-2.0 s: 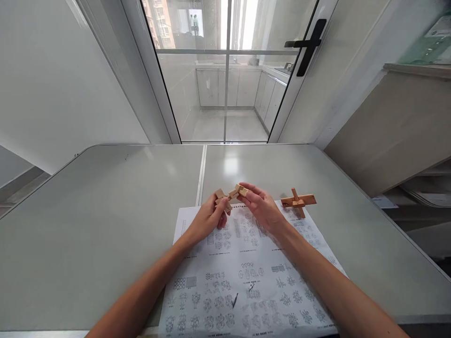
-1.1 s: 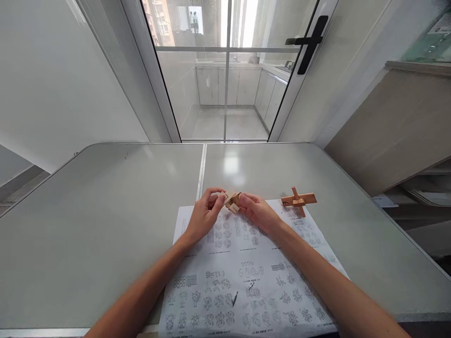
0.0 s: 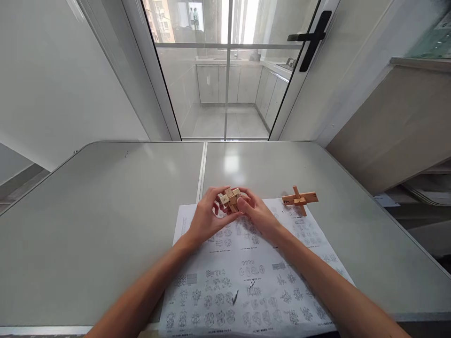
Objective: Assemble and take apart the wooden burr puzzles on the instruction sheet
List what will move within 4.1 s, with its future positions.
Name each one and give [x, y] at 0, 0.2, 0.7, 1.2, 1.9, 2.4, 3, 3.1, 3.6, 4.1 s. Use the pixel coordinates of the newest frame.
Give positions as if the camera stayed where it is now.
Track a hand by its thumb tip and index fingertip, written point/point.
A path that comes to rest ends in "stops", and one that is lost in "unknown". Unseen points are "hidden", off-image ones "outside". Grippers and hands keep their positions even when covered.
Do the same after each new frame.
light wooden burr puzzle: [230, 198] [230, 198] [234, 205] [227, 197] [229, 203] [260, 177] [273, 181] [274, 182] [286, 186] [284, 186]
left hand: [241, 213]/[231, 190] [242, 214]/[231, 191] [241, 218]/[238, 193] [236, 207]/[227, 186] [238, 214]/[235, 192] [230, 202]/[224, 185] [229, 202]/[226, 191] [229, 203]/[226, 191] [229, 203]/[228, 193] [232, 206]/[235, 205]
right hand: [238, 197]/[230, 192] [241, 191]/[232, 192] [240, 192]/[231, 203] [240, 191]/[233, 203] [233, 198]/[233, 201] [259, 179]/[258, 178] [276, 177]/[274, 180] [279, 178]/[274, 180] [277, 176]/[266, 181] [261, 184]/[259, 186]

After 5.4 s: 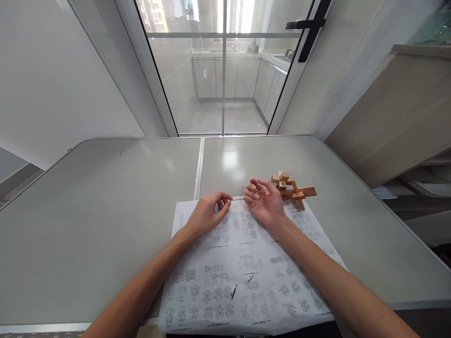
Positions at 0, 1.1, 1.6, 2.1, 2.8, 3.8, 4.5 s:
right hand: [256, 180]/[256, 181] [256, 181]/[258, 181] [256, 181]/[257, 181] [256, 181]/[256, 182] [256, 181]/[256, 182] [259, 177]/[257, 180] [278, 175]/[269, 175]

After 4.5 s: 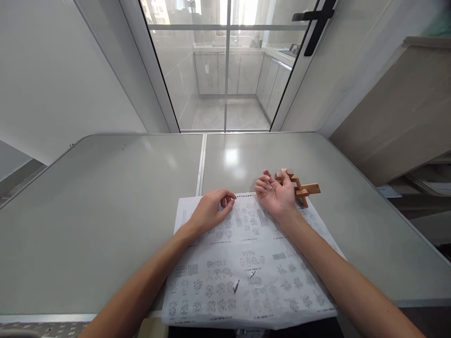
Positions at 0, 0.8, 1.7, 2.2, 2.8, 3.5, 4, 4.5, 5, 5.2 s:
light wooden burr puzzle: [285, 177] [285, 175] [286, 174] [289, 174] [257, 173] [239, 189] [238, 193] [238, 195] [237, 192] [236, 191]
left hand: [233, 201]/[236, 202] [233, 201]/[236, 202] [232, 201]/[236, 202] [233, 201]/[236, 202] [234, 201]/[236, 202] [228, 193]/[231, 186] [227, 190]/[234, 187] [226, 191]/[235, 190] [226, 188]/[234, 188] [226, 189]/[232, 186]
right hand: [281, 171]/[272, 172] [288, 167]/[275, 170] [289, 166]/[276, 169] [280, 168]/[274, 169] [248, 176]/[243, 195] [234, 201]/[242, 208] [235, 205]/[242, 210] [234, 206]/[244, 211] [233, 203]/[240, 209] [233, 200]/[246, 208]

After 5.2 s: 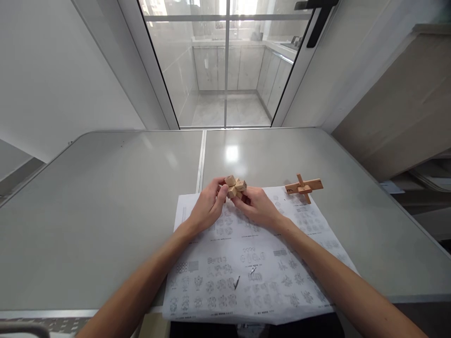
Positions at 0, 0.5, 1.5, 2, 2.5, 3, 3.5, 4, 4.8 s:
light wooden burr puzzle: [236, 187] [235, 191] [233, 190] [233, 186] [228, 183] [230, 189] [230, 190] [230, 189] [228, 186]
left hand: [225, 185]/[232, 182] [229, 183]/[230, 187] [228, 181]/[225, 189] [225, 181]/[229, 176] [238, 197]/[228, 175] [244, 204]/[231, 182] [243, 204]/[230, 181] [238, 198]/[232, 179] [236, 196]/[230, 174]
right hand: [233, 196]/[246, 204] [232, 199]/[245, 206] [231, 198]/[248, 206] [233, 195]/[243, 204] [235, 193]/[232, 186] [239, 186]/[239, 191] stops

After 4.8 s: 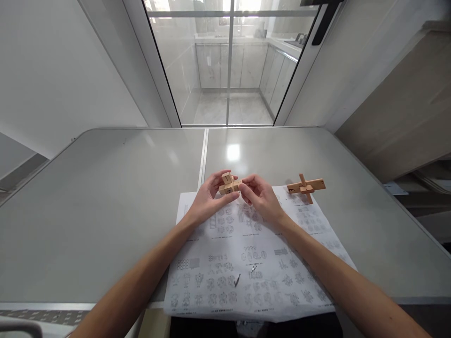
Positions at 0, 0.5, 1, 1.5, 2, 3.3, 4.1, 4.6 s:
light wooden burr puzzle: [230, 184] [238, 178] [250, 169] [248, 171] [233, 187] [231, 187] [232, 192] [231, 193]
light notched wooden puzzle piece: hidden [221, 178] [232, 192] [229, 193] [225, 195] hidden hidden hidden
light notched wooden puzzle piece: hidden hidden [251, 161] [249, 163] [229, 181] [225, 184] [229, 188] [229, 189]
left hand: [238, 194]/[232, 173] [231, 186]/[222, 170] [240, 204]/[237, 183] [219, 193]/[223, 185] [241, 201]/[231, 169] [241, 193]/[231, 189] [241, 198]/[234, 192] [241, 200]/[235, 193]
right hand: [240, 184]/[244, 189] [249, 175]/[250, 183] [260, 166]/[260, 177] [258, 168]/[259, 178] [243, 183]/[244, 192] [243, 185]/[236, 184] [242, 188]/[236, 187] [242, 188]/[237, 189]

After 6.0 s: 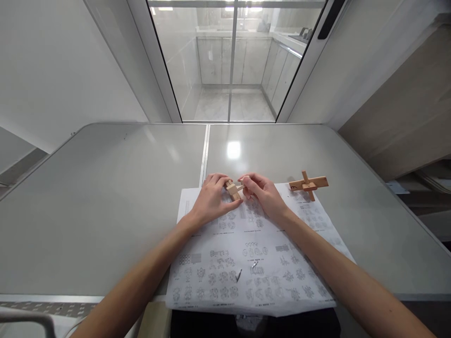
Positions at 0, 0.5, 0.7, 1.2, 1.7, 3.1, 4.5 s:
light wooden burr puzzle: [237, 188] [238, 192] [239, 193] [241, 197] [241, 201] [242, 197] [237, 197]
left hand: [241, 200]/[235, 187] [239, 200]/[234, 187] [238, 200]/[235, 186] [236, 200]/[234, 185] [239, 201]/[234, 184] [238, 206]/[242, 187] [245, 209]/[244, 191]
right hand: [244, 177]/[239, 185] [239, 181]/[240, 192] [239, 181]/[243, 192] [241, 180]/[245, 193] [242, 182]/[249, 197] [237, 186]/[235, 190] [239, 181]/[239, 188]

